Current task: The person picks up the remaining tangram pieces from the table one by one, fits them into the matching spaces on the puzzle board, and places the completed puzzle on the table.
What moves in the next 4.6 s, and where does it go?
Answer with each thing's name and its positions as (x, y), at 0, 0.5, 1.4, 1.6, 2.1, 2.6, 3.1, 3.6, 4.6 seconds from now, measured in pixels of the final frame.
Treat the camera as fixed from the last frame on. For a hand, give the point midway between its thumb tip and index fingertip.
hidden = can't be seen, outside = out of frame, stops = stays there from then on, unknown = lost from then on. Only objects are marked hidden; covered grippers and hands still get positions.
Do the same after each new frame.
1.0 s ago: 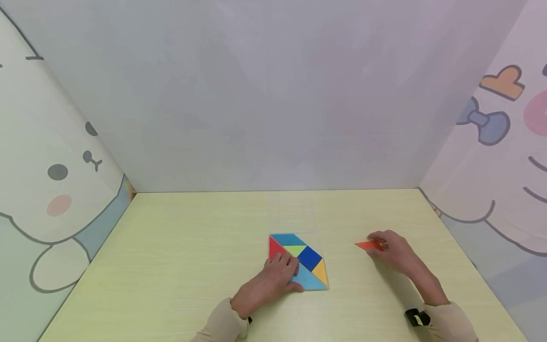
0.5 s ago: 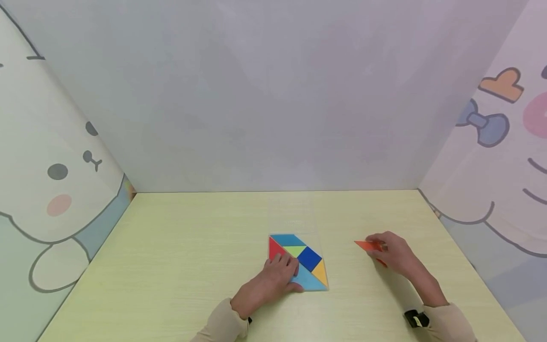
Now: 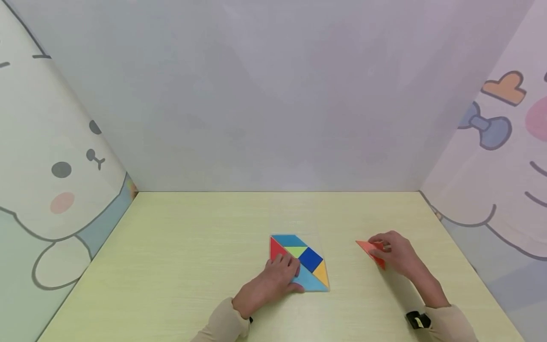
orange triangle tangram piece: (373, 250) (374, 251) (355, 246) (350, 246) (339, 244) (329, 244) (322, 244) (316, 243) (313, 242)
right hand: (373, 252) (373, 250) (355, 243) (350, 243) (339, 241) (328, 241) (320, 240) (313, 239) (309, 240)

